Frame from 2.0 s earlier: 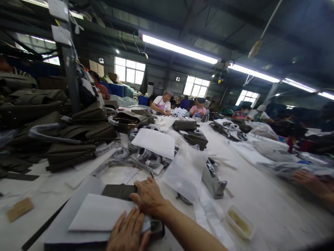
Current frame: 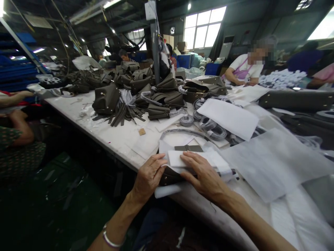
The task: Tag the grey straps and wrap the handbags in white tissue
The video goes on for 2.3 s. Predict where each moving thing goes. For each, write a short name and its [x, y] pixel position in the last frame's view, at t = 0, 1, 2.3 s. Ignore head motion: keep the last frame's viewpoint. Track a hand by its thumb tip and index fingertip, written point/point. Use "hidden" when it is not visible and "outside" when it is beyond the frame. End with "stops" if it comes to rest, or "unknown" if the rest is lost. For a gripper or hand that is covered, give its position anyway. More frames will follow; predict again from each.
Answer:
left hand: [163, 165]/[168, 163] [161, 176]/[161, 161] [167, 194]/[167, 184]
right hand: [185, 172]/[181, 158] [175, 174]/[167, 161] [174, 172]/[169, 163]

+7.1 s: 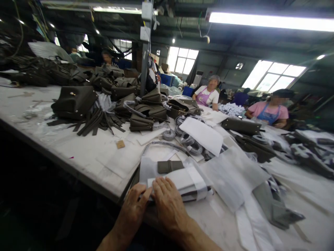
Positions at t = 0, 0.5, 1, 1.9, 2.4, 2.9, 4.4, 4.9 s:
olive handbag with white padding: [171, 181] [168, 184] [172, 183] [175, 186] [175, 176] [172, 182] [169, 171] [170, 167]
thin white tissue strip: hidden hidden hidden hidden hidden [278, 243] [260, 231] [186, 244]
left hand: [145, 199]/[151, 190] [147, 199]/[153, 193] [150, 210]/[158, 193] [152, 196]/[160, 184] [150, 192]/[160, 180] [150, 198]/[160, 186] [155, 187]/[150, 168] [152, 184]/[147, 169]
right hand: [155, 195]/[151, 184] [155, 201]/[157, 181] [165, 197]/[160, 183] [160, 206]/[162, 182] [163, 189]/[162, 183] [286, 247]/[286, 226] [250, 236]/[248, 241] outside

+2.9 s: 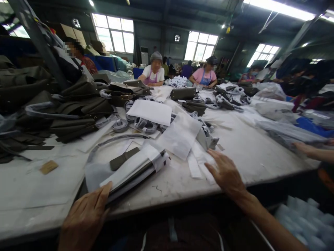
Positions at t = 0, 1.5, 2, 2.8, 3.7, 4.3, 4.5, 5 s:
olive handbag with white padding: [127, 172] [117, 165] [117, 160] [83, 151] [94, 156] [97, 156] stops
thin white tissue strip: [206, 165] [199, 163] [153, 210] hidden [126, 180] [153, 162] [153, 162] [153, 165]
left hand: [104, 202]/[111, 184] [99, 191]/[90, 176] [97, 189]/[86, 179] [68, 194]/[52, 190] [77, 193]/[60, 187] [80, 192]/[64, 186] [79, 193]/[63, 186] [79, 195]/[62, 188]
right hand: [209, 164]/[208, 151] [193, 171]/[194, 174] outside unknown

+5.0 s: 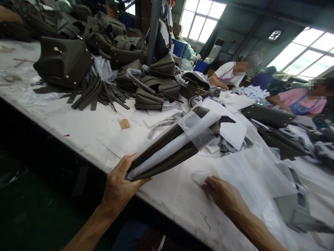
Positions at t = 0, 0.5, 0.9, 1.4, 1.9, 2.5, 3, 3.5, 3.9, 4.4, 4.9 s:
olive handbag with white padding: [173, 145] [172, 143] [167, 141] [168, 141] [157, 134] [172, 143] [210, 147] [216, 193] [214, 192] [216, 194] [213, 192]
thin white tissue strip: [201, 179] [172, 192] [189, 174] [185, 172] [180, 152] [165, 180] [180, 208] [199, 240] [197, 244] [212, 241] [217, 243]
left hand: [150, 173]/[140, 156] [149, 171]/[139, 156] [148, 170]/[137, 154] [148, 168]/[138, 153] [142, 170]/[129, 156] [149, 169]/[140, 154] [170, 165]/[169, 150] [184, 203]/[193, 195] [183, 202]/[192, 194] [177, 202]/[187, 192] [181, 197]/[189, 188]
right hand: [205, 187]/[206, 186] [167, 180]/[167, 179] [205, 153]/[209, 142] [189, 154]/[185, 147] [180, 141]/[179, 147] [171, 182]/[166, 170] [184, 201]/[178, 205] outside [203, 156]/[204, 152] [198, 147]/[197, 148] [183, 144]/[180, 138]

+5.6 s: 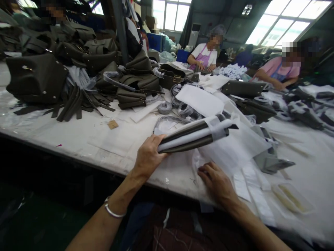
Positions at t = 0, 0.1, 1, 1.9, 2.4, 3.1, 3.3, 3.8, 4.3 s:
olive handbag with white padding: [192, 135] [191, 132] [193, 143] [186, 158] [190, 156] [194, 151] [196, 153] [193, 159] [193, 160]
thin white tissue strip: [198, 171] [198, 176] [154, 191] hidden hidden [172, 181] [173, 185] [174, 154] [173, 147]
left hand: [164, 150]/[166, 137] [166, 147]/[165, 133] [166, 154]/[168, 140] [159, 171]/[169, 165] [171, 169]/[178, 163] [173, 175]/[172, 162] [172, 172]/[172, 159] [173, 174]/[173, 160] [172, 173]/[171, 156]
right hand: [201, 172]/[199, 172] [196, 172]/[194, 175] [193, 195]/[194, 199] [183, 135]/[182, 134] [179, 129]/[179, 128] [170, 162]/[171, 164] [170, 173]/[167, 175] [177, 149]/[175, 146] [177, 143]/[175, 145]

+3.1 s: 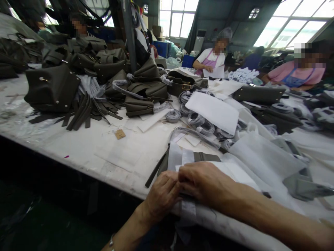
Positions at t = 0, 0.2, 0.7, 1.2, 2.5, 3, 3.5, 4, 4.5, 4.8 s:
olive handbag with white padding: [211, 171] [215, 174] [210, 181] [211, 183] [213, 182] [210, 180] [211, 164] [216, 172] [218, 170] [215, 180]
thin white tissue strip: [187, 208] [188, 214] [186, 169] [186, 163] [186, 190] [186, 182] [186, 172] [187, 175] [183, 211] [181, 215]
left hand: [188, 200]/[186, 182] [187, 197]/[186, 179] [187, 197]/[187, 180] [185, 196]/[185, 176] [176, 188]/[188, 184] [178, 190]/[189, 184] [183, 182]/[184, 166] [183, 182]/[187, 168] [185, 180]/[189, 166] [187, 191]/[193, 183]
right hand: [184, 183]/[186, 187] [185, 200]/[182, 202] [190, 164]/[186, 160] [189, 158]/[187, 160] [193, 162]/[192, 156] [178, 154]/[181, 155] [226, 196]/[217, 191] [210, 224]/[192, 216] [191, 215]/[183, 216] [183, 217]/[181, 226]

